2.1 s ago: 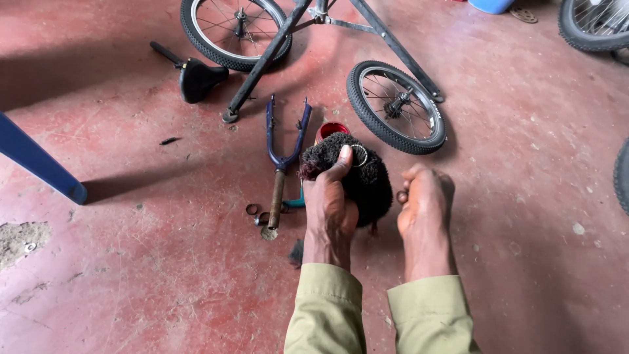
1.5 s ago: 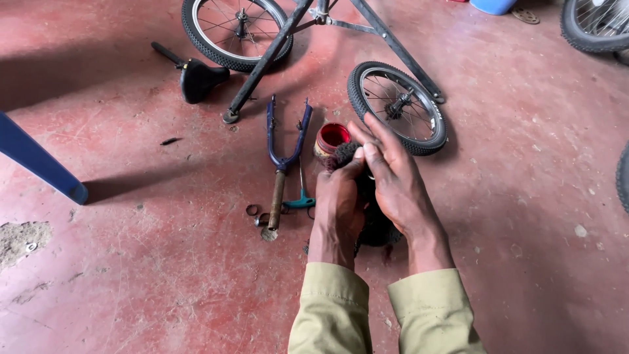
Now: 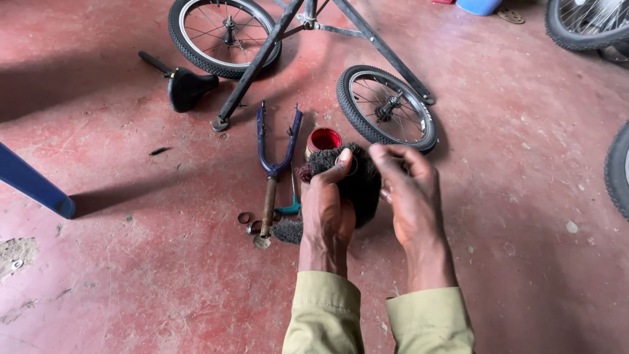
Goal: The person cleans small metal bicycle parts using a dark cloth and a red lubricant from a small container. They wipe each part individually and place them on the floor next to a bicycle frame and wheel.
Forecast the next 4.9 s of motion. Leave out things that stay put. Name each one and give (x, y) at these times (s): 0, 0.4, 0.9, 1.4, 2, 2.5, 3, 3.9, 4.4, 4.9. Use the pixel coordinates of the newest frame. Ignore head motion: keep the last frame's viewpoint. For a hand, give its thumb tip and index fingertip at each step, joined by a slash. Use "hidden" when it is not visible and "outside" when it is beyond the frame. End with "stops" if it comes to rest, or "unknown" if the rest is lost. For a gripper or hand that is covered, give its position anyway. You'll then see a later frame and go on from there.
dark fuzzy cloth: (356, 185) (338, 174) (335, 178) (336, 178) (354, 182) (348, 183) (356, 191) (329, 180) (343, 168) (345, 162)
silver ball bearing ring: (346, 164) (323, 160) hidden hidden (352, 161) hidden hidden hidden (339, 154) (347, 154)
left hand: (356, 152)/(338, 155) (336, 140)/(327, 148) (338, 142)/(337, 152) (337, 153)/(332, 161) (364, 141)/(356, 149) (358, 151)/(353, 153) (362, 148)/(349, 160) (357, 139)/(335, 146) (329, 129)/(338, 137) (346, 140)/(351, 146)
right hand: (374, 147)/(375, 150) (331, 179)/(338, 169) (345, 161)/(353, 165) (352, 160)/(357, 169) (373, 146)/(381, 155) (362, 157)/(362, 151) (369, 162)/(369, 157) (358, 155)/(355, 178) (335, 159)/(365, 142) (350, 144)/(359, 144)

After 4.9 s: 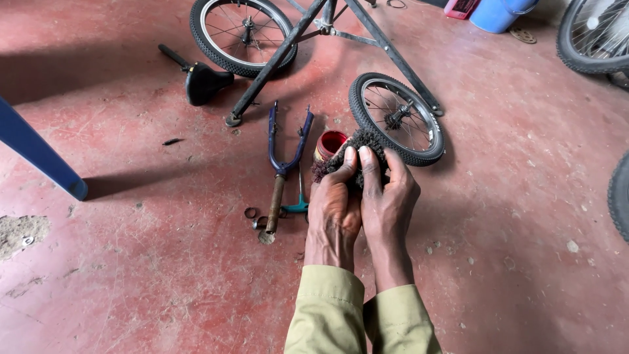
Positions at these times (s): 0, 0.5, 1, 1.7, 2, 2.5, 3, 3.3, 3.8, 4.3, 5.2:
dark fuzzy cloth: (358, 162) (360, 170) (351, 163) (353, 177) (365, 174) (367, 168) (381, 170) (401, 166) (388, 192) (370, 177) (374, 182)
silver ball bearing ring: (361, 154) (368, 154) (369, 136) (374, 153) (361, 143) (373, 137) (372, 150) (330, 161) hidden hidden hidden
left hand: (361, 141)/(364, 147) (358, 121)/(362, 146) (355, 128)/(354, 133) (368, 147)/(363, 150) (353, 132)/(343, 139) (368, 127)/(360, 132) (369, 146)/(366, 147) (367, 150)/(341, 140) (381, 157)/(364, 170) (359, 155)/(361, 172) (370, 157)/(366, 162)
right hand: (365, 144)/(373, 146) (380, 149)/(374, 144) (364, 151)/(375, 128) (368, 158)/(402, 131) (398, 180)/(387, 197) (355, 200)/(347, 204) (398, 180)/(405, 197) (383, 167)/(388, 186) (397, 181)/(393, 184) (388, 175)/(383, 175) (386, 169)/(379, 156)

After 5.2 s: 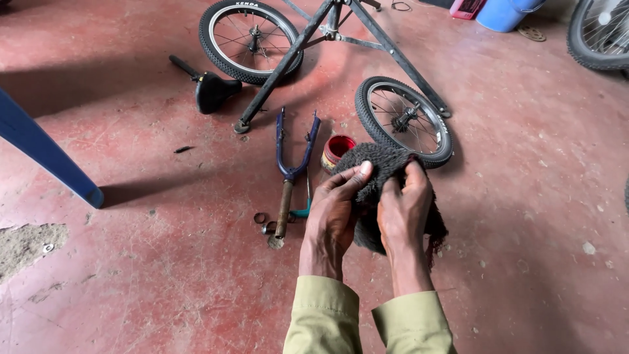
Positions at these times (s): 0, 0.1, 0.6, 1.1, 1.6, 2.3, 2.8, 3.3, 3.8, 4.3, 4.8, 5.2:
dark fuzzy cloth: (381, 187) (372, 179) (346, 162) (366, 163) (369, 156) (377, 180) (374, 175) (371, 165) (384, 191) (386, 183) (337, 213) (390, 209)
silver ball bearing ring: hidden hidden hidden hidden (371, 154) hidden hidden hidden (384, 168) (383, 158) (401, 162) (459, 166)
left hand: (377, 162)/(373, 167) (375, 161)/(371, 166) (362, 160)/(353, 163) (371, 154)/(370, 175) (379, 155)/(360, 155) (369, 161)/(369, 169) (380, 158)/(376, 164) (369, 170)/(364, 168) (374, 161)/(366, 171) (384, 147)/(375, 159) (362, 155)/(363, 170) (400, 171)/(394, 179)
right hand: (393, 173)/(385, 161) (374, 175)/(371, 160) (372, 161)/(368, 149) (394, 159)/(392, 158) (387, 158)/(375, 149) (404, 167)/(392, 173) (404, 162)/(392, 160) (392, 176)/(381, 175) (393, 181)/(378, 185) (428, 178)/(429, 177) (406, 150)/(404, 154) (466, 164)/(451, 156)

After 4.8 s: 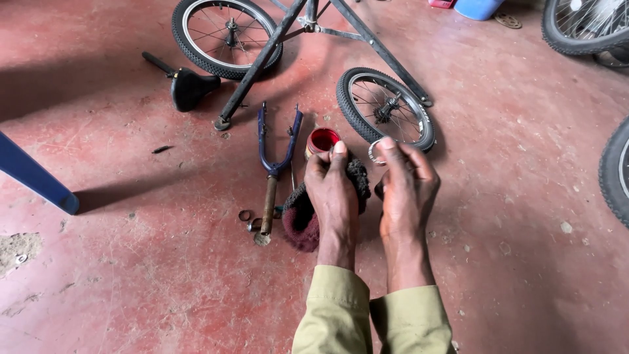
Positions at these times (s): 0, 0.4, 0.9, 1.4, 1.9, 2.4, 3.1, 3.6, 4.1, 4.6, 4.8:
dark fuzzy cloth: (319, 206) (370, 199) (371, 272) (357, 272) (375, 263) (377, 264) (379, 265) (377, 263) (378, 263) (377, 245) (371, 227)
silver ball bearing ring: (379, 151) (437, 153) (374, 210) (341, 216) (318, 222) (317, 220) (316, 223) stops
silver ball bearing ring: hidden (425, 186) (371, 213) (343, 221) (318, 223) (319, 228) stops
thick black metal headset ring: hidden hidden (321, 201) (321, 201) (321, 201) (321, 201) (321, 201) (321, 201) (325, 210) (355, 175) (341, 160)
left hand: (342, 147)/(344, 162) (378, 161)/(373, 169) (380, 222)/(380, 219) (333, 230)/(332, 227) (325, 241)/(318, 229) (321, 247)/(314, 236) (321, 249)/(320, 241) (313, 245)/(317, 243) (320, 244)/(322, 240) (356, 173)/(354, 166) (333, 160)/(333, 152)
right hand: (384, 139)/(382, 144) (444, 151)/(430, 144) (378, 189)/(370, 194) (338, 199)/(339, 209) (318, 212)/(314, 212) (316, 218)/(322, 208) (314, 224)/(316, 213) (328, 214)/(323, 204) (328, 218)/(324, 213) (364, 191)/(361, 179) (364, 166)/(361, 156)

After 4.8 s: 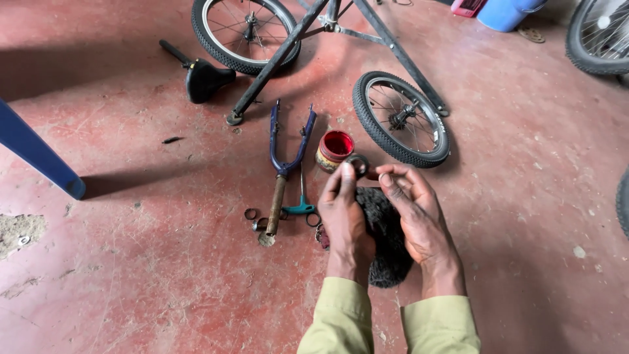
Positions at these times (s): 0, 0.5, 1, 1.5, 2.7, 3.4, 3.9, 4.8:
dark fuzzy cloth: (383, 238) (382, 234) (368, 208) (369, 206) (374, 213) (386, 212) (402, 217) (385, 211)
thick black metal headset ring: (357, 165) (342, 157) (350, 151) (357, 156) hidden hidden (389, 170) (377, 155)
left hand: (349, 165)/(348, 156) (339, 154)/(344, 151) (344, 150)/(346, 145) (345, 157)/(347, 146) (368, 161)/(377, 152) (382, 155)/(390, 149) (382, 155)/(387, 155) (371, 145)/(379, 142)
right hand: (381, 173)/(378, 163) (368, 175)/(366, 163) (366, 167)/(370, 155) (362, 167)/(370, 161) (385, 159)/(397, 157) (389, 157)/(406, 156) (422, 142)/(426, 151) (388, 162)/(403, 158)

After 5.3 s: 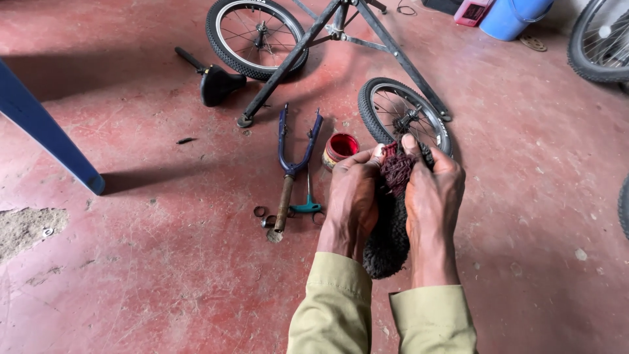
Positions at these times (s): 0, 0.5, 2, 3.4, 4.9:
left hand: (391, 144)/(394, 143) (388, 142)/(388, 139) (372, 144)/(379, 144) (389, 154)/(396, 157) (394, 156)/(396, 158)
right hand: (412, 138)/(397, 151) (396, 140)/(395, 157) (382, 161)/(397, 150) (397, 153)/(404, 148) (403, 162)/(406, 159)

